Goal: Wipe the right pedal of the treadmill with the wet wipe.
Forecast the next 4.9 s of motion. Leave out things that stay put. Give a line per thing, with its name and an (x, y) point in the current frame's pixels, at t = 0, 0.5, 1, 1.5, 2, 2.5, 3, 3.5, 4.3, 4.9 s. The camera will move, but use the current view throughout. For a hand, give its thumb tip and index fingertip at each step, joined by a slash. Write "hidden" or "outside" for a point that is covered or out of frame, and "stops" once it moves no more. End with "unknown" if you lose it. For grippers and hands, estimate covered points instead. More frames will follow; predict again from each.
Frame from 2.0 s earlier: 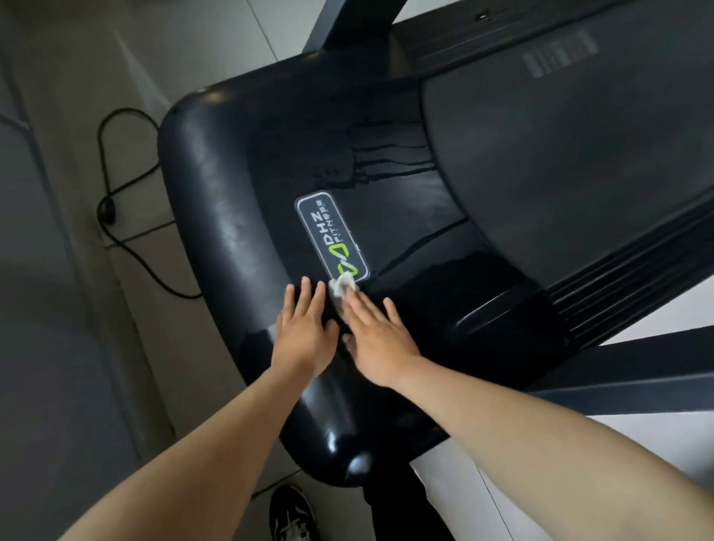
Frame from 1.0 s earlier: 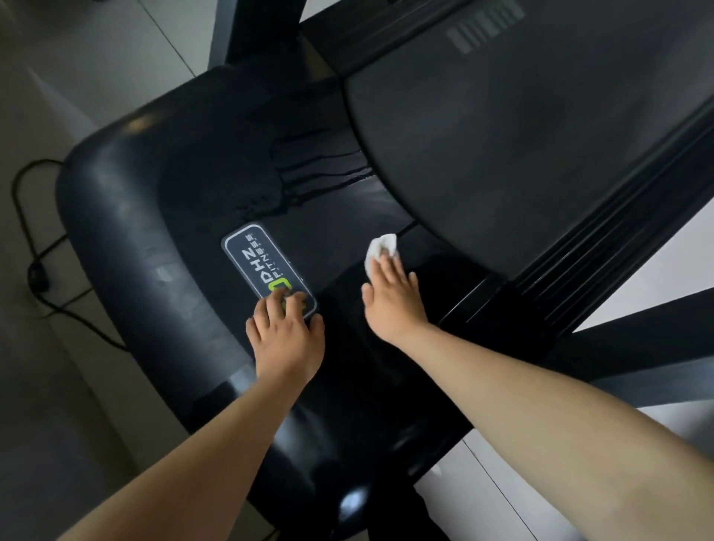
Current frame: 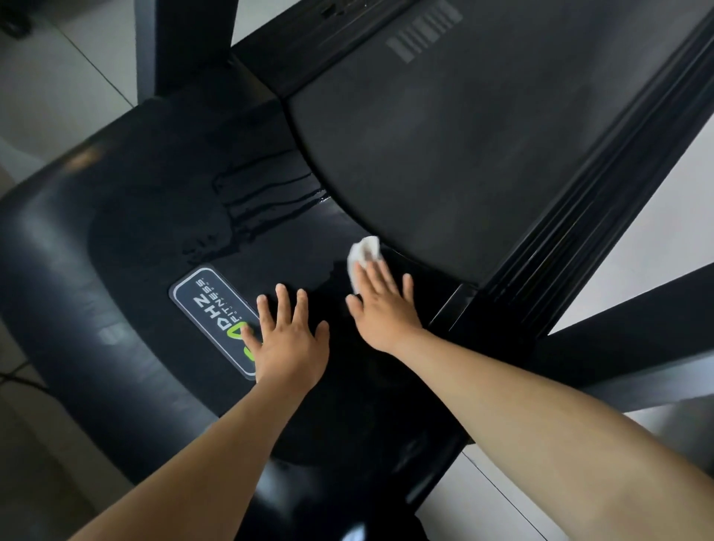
white wet wipe: (364, 255) (331, 297) (359, 244) (382, 231) (301, 250) (288, 265) (308, 258) (294, 267) (241, 351) (246, 344)
left hand: (321, 317)/(298, 286) (306, 326)/(297, 285) (307, 326)/(296, 286) (275, 307)/(264, 278) (271, 305)/(257, 278) (267, 314)/(257, 277) (235, 339)/(221, 297) (214, 372)/(207, 316) (183, 457)/(170, 394) (196, 430)/(173, 381)
right hand: (355, 293)/(362, 260) (332, 347)/(329, 307) (338, 281)/(349, 249) (363, 254)/(378, 233) (311, 290)/(303, 257) (298, 312)/(286, 273) (292, 299)/(306, 264) (279, 309)/(290, 270) (211, 409)/(242, 357) (246, 395)/(247, 348)

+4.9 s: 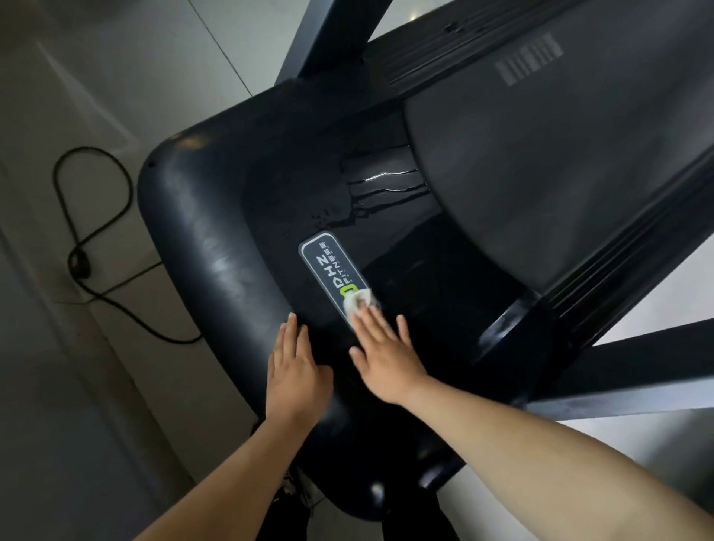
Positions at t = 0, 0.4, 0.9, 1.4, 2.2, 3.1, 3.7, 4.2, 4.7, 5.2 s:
white wet wipe: (359, 302) (418, 252) (399, 299) (341, 313) (292, 330) (323, 336) (377, 324) (270, 372) (259, 348) (228, 350)
left hand: (317, 362)/(299, 321) (361, 353)/(346, 304) (354, 356)/(346, 305) (323, 364)/(313, 318) (275, 385)/(254, 342) (262, 420)/(241, 373) (302, 410)/(284, 363) (257, 421)/(233, 385) (239, 428)/(223, 394) (221, 421)/(212, 384)
right hand: (355, 343)/(357, 306) (403, 282)/(414, 253) (392, 338)/(397, 300) (338, 360)/(338, 318) (313, 381)/(295, 333) (331, 408)/(320, 342) (366, 383)/(374, 323) (295, 433)/(269, 378) (280, 412)/(253, 354) (271, 393)/(228, 354)

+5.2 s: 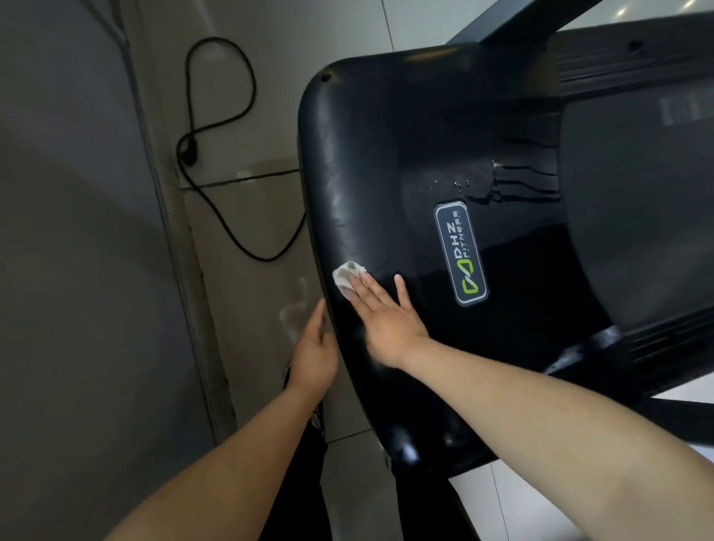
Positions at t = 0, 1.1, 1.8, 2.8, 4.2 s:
white wet wipe: (349, 277) (332, 288) (386, 253) (407, 250) (515, 221)
left hand: (324, 337)/(321, 302) (330, 313)/(327, 291) (353, 272)/(345, 258) (367, 290)/(347, 251) (436, 259)/(433, 220)
right hand: (374, 328)/(349, 280) (358, 320)/(329, 291) (384, 298)/(386, 257) (389, 296)/(393, 259) (490, 245)/(505, 221)

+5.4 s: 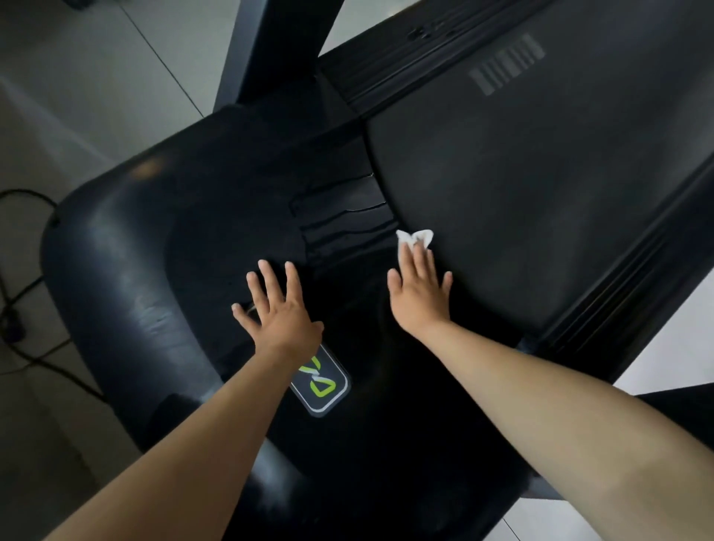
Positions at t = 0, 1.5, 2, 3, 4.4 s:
white wet wipe: (414, 240) (371, 214) (354, 235) (269, 266) (262, 319)
left hand: (317, 322)/(284, 262) (321, 326)/(270, 248) (321, 323)/(267, 251) (284, 326)/(229, 271) (235, 371)/(187, 319)
right hand: (395, 271)/(406, 243) (354, 249)/(366, 219) (344, 273)/(348, 241) (268, 310)/(267, 273) (257, 369)/(261, 324)

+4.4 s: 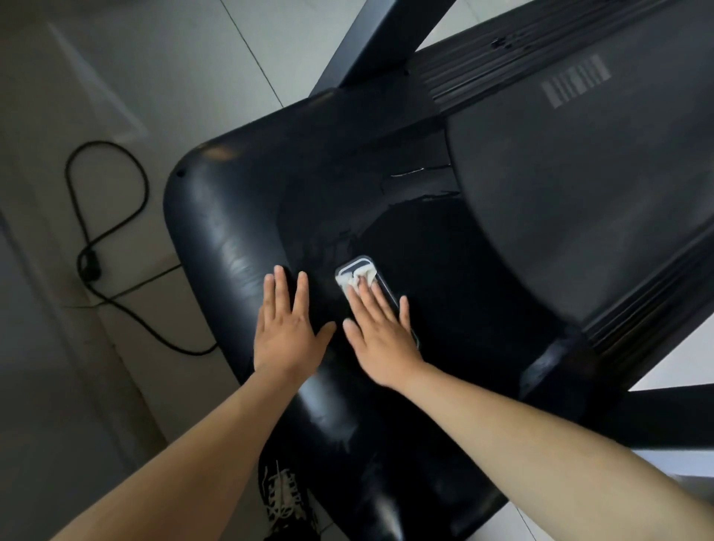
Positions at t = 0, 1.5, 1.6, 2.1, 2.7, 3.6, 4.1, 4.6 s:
white wet wipe: (356, 278) (306, 302) (270, 333) (256, 307) (229, 333) (214, 301) (199, 274) (248, 310)
left hand: (333, 317)/(297, 269) (240, 383)/(237, 332) (234, 386)/(225, 338) (223, 386)/(219, 349) (237, 352)/(222, 328) (231, 318)/(214, 296) (213, 286)/(201, 266) (261, 332)/(251, 299)
right hand: (349, 319)/(354, 282) (290, 351)/(299, 308) (267, 384)/(270, 339) (252, 359)/(253, 312) (289, 334)/(275, 308) (284, 321)/(278, 282) (272, 304)/(272, 263) (282, 290)/(270, 257)

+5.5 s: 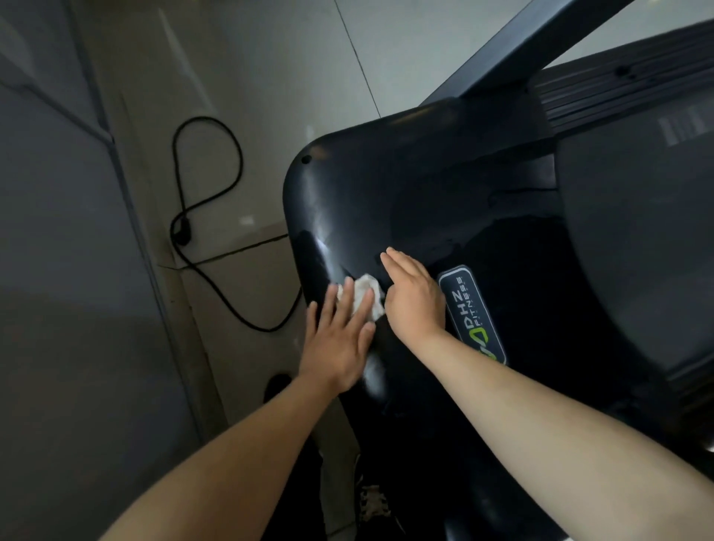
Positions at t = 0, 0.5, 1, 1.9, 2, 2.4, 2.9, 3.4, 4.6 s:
white wet wipe: (364, 297) (368, 281) (371, 265) (381, 255) (387, 259) (426, 262) (429, 254) (395, 265) (402, 294)
left hand: (366, 320)/(365, 286) (363, 304)/(377, 275) (365, 290)/(381, 259) (382, 277)/(387, 247) (381, 271)/(389, 236) (379, 272)/(373, 230) (375, 270)/(368, 233) (369, 276)/(370, 237) (366, 283)/(367, 250)
right hand: (398, 286)/(385, 252) (401, 244)/(394, 220) (406, 242)/(395, 222) (420, 248)/(411, 229) (407, 259)/(394, 236) (432, 269)/(433, 267) (438, 282)/(421, 250) (398, 295)/(377, 263) (388, 330)/(389, 294)

